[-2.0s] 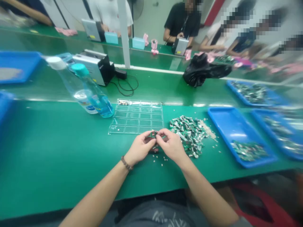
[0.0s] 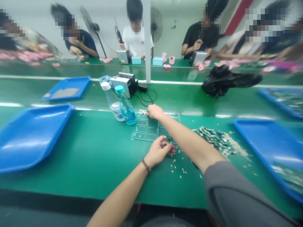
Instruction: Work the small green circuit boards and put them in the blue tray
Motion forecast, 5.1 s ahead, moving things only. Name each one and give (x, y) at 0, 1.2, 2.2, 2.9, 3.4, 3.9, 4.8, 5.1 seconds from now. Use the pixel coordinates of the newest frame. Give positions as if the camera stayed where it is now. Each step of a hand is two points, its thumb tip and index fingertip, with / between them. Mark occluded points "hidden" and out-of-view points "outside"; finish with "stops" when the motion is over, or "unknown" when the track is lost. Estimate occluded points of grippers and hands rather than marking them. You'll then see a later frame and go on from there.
small green circuit board: (167, 142) (171, 141) (171, 143) (171, 143) (173, 142) outside hidden hidden
small green circuit board: hidden hidden hidden hidden hidden hidden (205, 160) (179, 149)
left hand: (176, 144)/(168, 141) (176, 143)/(172, 136) (176, 145)/(173, 138) (176, 145)/(173, 138) (175, 144)/(172, 136) (175, 143)/(173, 135) (185, 156)/(183, 141) (182, 154)/(185, 145)
right hand: (147, 115)/(148, 114) (177, 146)/(174, 144) (177, 147)/(174, 146) (176, 148)/(174, 146) (174, 149)/(174, 145) outside (203, 159)/(201, 158) (185, 159)/(184, 159)

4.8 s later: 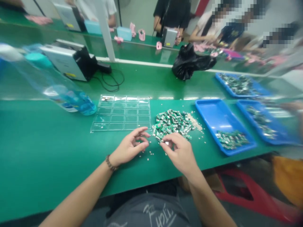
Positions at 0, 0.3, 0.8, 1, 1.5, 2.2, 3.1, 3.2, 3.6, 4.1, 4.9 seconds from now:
small green circuit board: (165, 143) (141, 137) (143, 137) (145, 138) (134, 132) (131, 131) (138, 131) (139, 132) (138, 131) (137, 131) (134, 131)
left hand: (147, 143)/(147, 129) (143, 142)/(147, 132) (144, 144)/(148, 134) (144, 145)/(150, 138) (136, 136)/(134, 133) (135, 131)/(133, 131) (140, 133)/(139, 125) (141, 134)/(139, 126) (139, 133)/(138, 126) (139, 133)/(137, 127) (138, 133)/(136, 129)
right hand: (164, 143)/(162, 142) (146, 147)/(145, 147) (143, 139)/(145, 140) (147, 139)/(149, 140) (150, 143)/(149, 146) (105, 101)/(105, 100) (143, 131)/(141, 129) (144, 131)/(143, 129) (143, 132)/(141, 130) (143, 133)/(141, 131) (140, 135)/(139, 132)

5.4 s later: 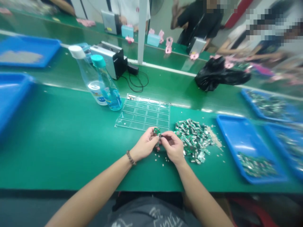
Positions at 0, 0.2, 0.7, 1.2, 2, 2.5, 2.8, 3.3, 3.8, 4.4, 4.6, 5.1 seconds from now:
small green circuit board: hidden hidden hidden hidden hidden (158, 135) (160, 134) (164, 138) (156, 133) (150, 130) (150, 128) (148, 126)
left hand: (162, 137)/(160, 133) (161, 137)/(160, 134) (162, 137)/(160, 131) (155, 129)/(154, 124) (161, 134)/(160, 130) (164, 138)/(159, 129) (163, 138)/(162, 130) (165, 143)/(168, 130) (161, 136)/(159, 129) (153, 132)/(155, 126) (153, 132)/(154, 125) (152, 125)/(148, 119)

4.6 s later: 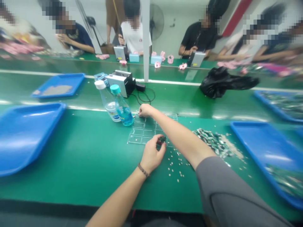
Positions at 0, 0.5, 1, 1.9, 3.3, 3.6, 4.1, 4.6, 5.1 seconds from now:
small green circuit board: (161, 141) (159, 138) (164, 139) (164, 140) (299, 173) hidden hidden hidden hidden
small green circuit board: hidden hidden hidden hidden hidden hidden (199, 145) (170, 144) (171, 146)
left hand: (165, 144)/(165, 137) (163, 137)/(159, 131) (168, 141)/(164, 133) (169, 142)/(165, 134) (169, 143)/(167, 136) (168, 141)/(166, 136) (174, 147)/(171, 139) (176, 147)/(175, 144) (175, 148)/(171, 148)
right hand: (140, 116)/(140, 115) (167, 130)/(165, 130) (171, 140)/(168, 139) (171, 143)/(168, 142) (301, 175)/outside (228, 152)/(225, 151) (197, 144)/(194, 144) (181, 149)/(180, 150) (173, 153)/(172, 155)

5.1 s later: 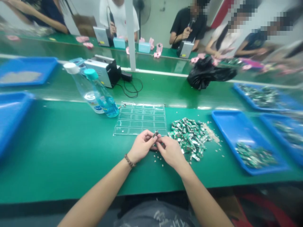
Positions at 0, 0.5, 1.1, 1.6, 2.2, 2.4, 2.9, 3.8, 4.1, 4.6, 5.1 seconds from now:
small green circuit board: (155, 136) (153, 135) (148, 130) (144, 133) (148, 131) (153, 134) (153, 135) (154, 135) (152, 135) (153, 133) (222, 124)
left hand: (158, 137)/(155, 138) (156, 139)/(156, 131) (152, 133)/(149, 123) (151, 133)/(146, 122) (153, 133)/(149, 125) (156, 135)/(153, 128) (156, 136)/(154, 129) (157, 136)/(154, 130) (156, 137)/(155, 129) (155, 136)/(153, 128) (155, 135)/(151, 123)
right hand: (157, 142)/(156, 145) (160, 136)/(158, 133) (153, 120)/(153, 124) (125, 106)/(124, 106) (160, 133)/(158, 131) (159, 138)/(157, 136) (158, 139)/(156, 137) (158, 139)/(156, 137) (158, 140)/(155, 137) (158, 139)/(156, 134) (222, 134)/(222, 132)

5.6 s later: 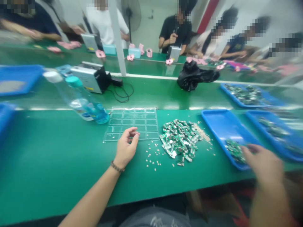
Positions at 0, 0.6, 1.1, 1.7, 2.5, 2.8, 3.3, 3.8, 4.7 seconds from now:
small green circuit board: hidden hidden hidden hidden (190, 155) (175, 151) (155, 144) (146, 138) (146, 139)
left hand: (138, 135)/(137, 129) (139, 140)/(142, 138) (135, 136)/(136, 134) (171, 158)/(174, 151) (186, 154)/(187, 153) (167, 153)/(170, 151) (153, 150)/(154, 140) (148, 146)/(149, 134) (148, 142)/(145, 134)
right hand: (236, 147)/(240, 149) (110, 112)/(108, 113) (108, 104)/(109, 107) (212, 134)/(210, 134) (208, 150)/(204, 148) (184, 153)/(181, 150) (161, 143)/(159, 140) (150, 136)/(148, 134) (154, 141)/(153, 139)

